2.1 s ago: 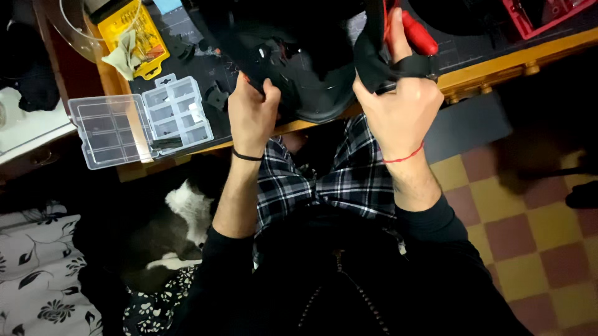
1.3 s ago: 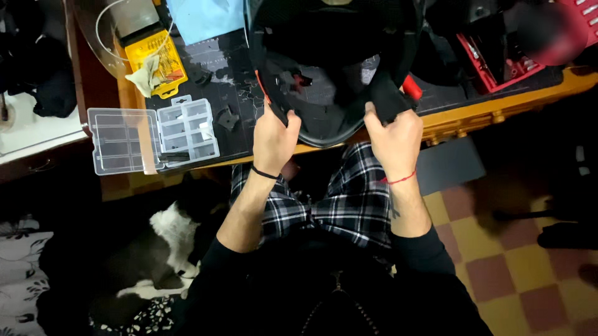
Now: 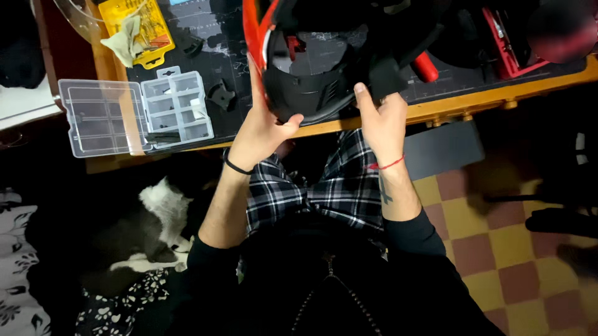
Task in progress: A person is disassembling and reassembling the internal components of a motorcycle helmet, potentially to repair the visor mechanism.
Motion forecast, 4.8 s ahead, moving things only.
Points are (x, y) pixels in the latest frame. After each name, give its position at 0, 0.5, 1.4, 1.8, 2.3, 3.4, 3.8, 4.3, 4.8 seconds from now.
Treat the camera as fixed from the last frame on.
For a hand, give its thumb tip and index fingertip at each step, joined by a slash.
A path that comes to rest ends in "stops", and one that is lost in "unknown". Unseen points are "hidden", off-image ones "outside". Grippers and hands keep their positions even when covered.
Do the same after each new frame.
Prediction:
red and black motorcycle helmet: (336, 35) (332, 43) (343, 41) (324, 40) (305, 39) (320, 41) (330, 43) (348, 45) (337, 41)
left hand: (300, 115)/(247, 57) (309, 121)/(289, 73) (288, 106)/(272, 88) (310, 124)/(308, 112) (307, 125)/(306, 112) (319, 125)/(314, 84) (317, 124)/(321, 109) (318, 121)/(324, 106) (297, 80)/(240, 41)
right hand: (360, 86)/(361, 103) (367, 94)/(368, 100) (375, 91)/(380, 92) (363, 89)/(372, 101) (355, 84)/(365, 99) (369, 90)/(375, 91) (373, 92)/(379, 91) (372, 94)/(380, 88) (359, 90)/(377, 119)

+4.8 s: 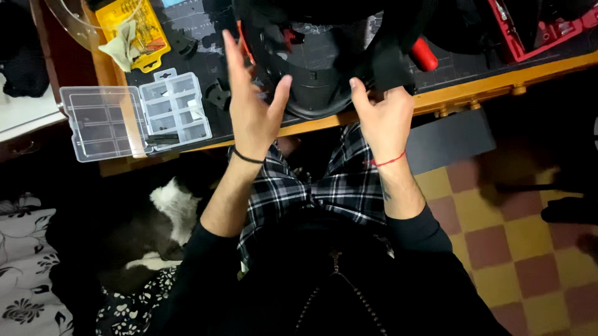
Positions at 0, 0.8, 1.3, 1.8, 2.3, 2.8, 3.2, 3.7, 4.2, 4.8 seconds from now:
red and black motorcycle helmet: (329, 33) (306, 29) (281, 29) (276, 33) (272, 38) (282, 33) (306, 18) (295, 8) outside outside
left hand: (288, 75)/(228, 38) (250, 58)/(228, 29) (239, 66)/(222, 34) (250, 82)/(240, 59) (262, 91)/(252, 79) (259, 81)/(227, 51) (256, 61)/(202, 14) (257, 66)/(213, 19) (248, 62)/(209, 19) (265, 72)/(209, 36)
right hand: (354, 82)/(374, 112) (347, 81)/(361, 97) (338, 78)/(349, 84) (347, 83)/(364, 73) (364, 74)/(367, 65) (366, 65)/(369, 54) (374, 68)/(388, 93) (391, 54)/(429, 22) (390, 52)/(415, 16) (368, 70)/(405, 31)

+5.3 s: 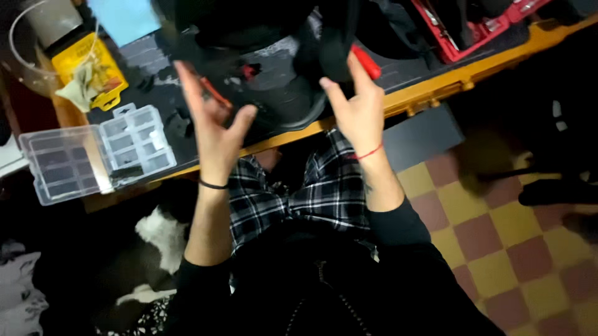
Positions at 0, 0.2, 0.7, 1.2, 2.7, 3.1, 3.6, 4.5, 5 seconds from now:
red and black motorcycle helmet: (262, 42) (282, 44) (291, 48) (291, 50) (302, 51) (303, 52) (286, 54) (286, 55) (293, 52)
left hand: (254, 107)/(179, 65) (272, 113)/(209, 72) (268, 113)/(205, 69) (268, 118)/(205, 70) (269, 116)/(224, 64) (265, 119)/(225, 65) (249, 121)/(204, 70) (240, 113)/(196, 63) (239, 109)/(196, 56)
right hand: (326, 80)/(344, 49) (334, 80)/(352, 49) (325, 93)/(341, 72) (338, 90)/(331, 90) (322, 95)/(318, 83) (322, 92)/(323, 89) (309, 91)/(308, 99) (308, 95)/(298, 100) (310, 101)/(295, 99)

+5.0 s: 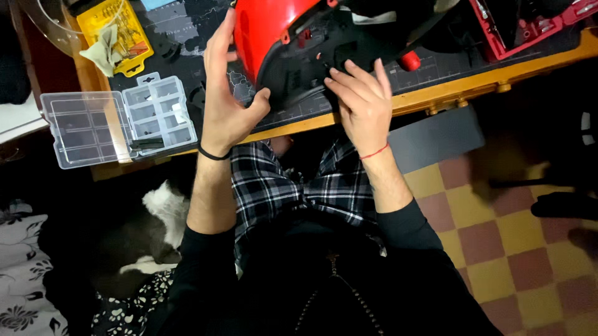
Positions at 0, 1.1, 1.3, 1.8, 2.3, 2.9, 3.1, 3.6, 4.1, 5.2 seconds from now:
red and black motorcycle helmet: (332, 30) (315, 24) (303, 27) (307, 29) (297, 31) (309, 32) (309, 27) (321, 15) (336, 20) (313, 21)
red-handled screwdriver: (408, 59) (408, 59) (408, 59) (408, 59) (408, 59) (412, 39) (411, 51) (409, 49) (410, 55) (414, 108)
left hand: (269, 86)/(232, 23) (252, 93)/(205, 34) (244, 98)/(194, 41) (248, 96)/(196, 37) (273, 123)/(199, 50) (270, 104)/(208, 35) (264, 93)/(209, 30) (267, 94)/(204, 40) (270, 102)/(207, 46) (247, 101)/(182, 53)
right hand: (341, 85)/(325, 82) (319, 88)/(316, 78) (315, 88)/(309, 80) (319, 94)/(311, 82) (329, 94)/(327, 78) (412, 56)/(421, 42) (416, 73)/(426, 62) (422, 77)/(424, 54) (425, 78)/(429, 60) (437, 115)/(451, 100)

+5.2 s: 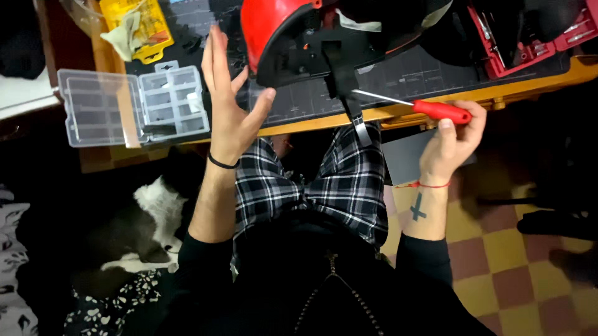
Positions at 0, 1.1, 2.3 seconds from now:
red-handled screwdriver: (428, 108) (423, 103) (417, 59)
left hand: (273, 87)/(218, 35) (253, 136)/(258, 132) (280, 115)/(252, 79)
right hand: (446, 118)/(459, 106) (439, 116)/(459, 104) (319, 120)/(346, 73)

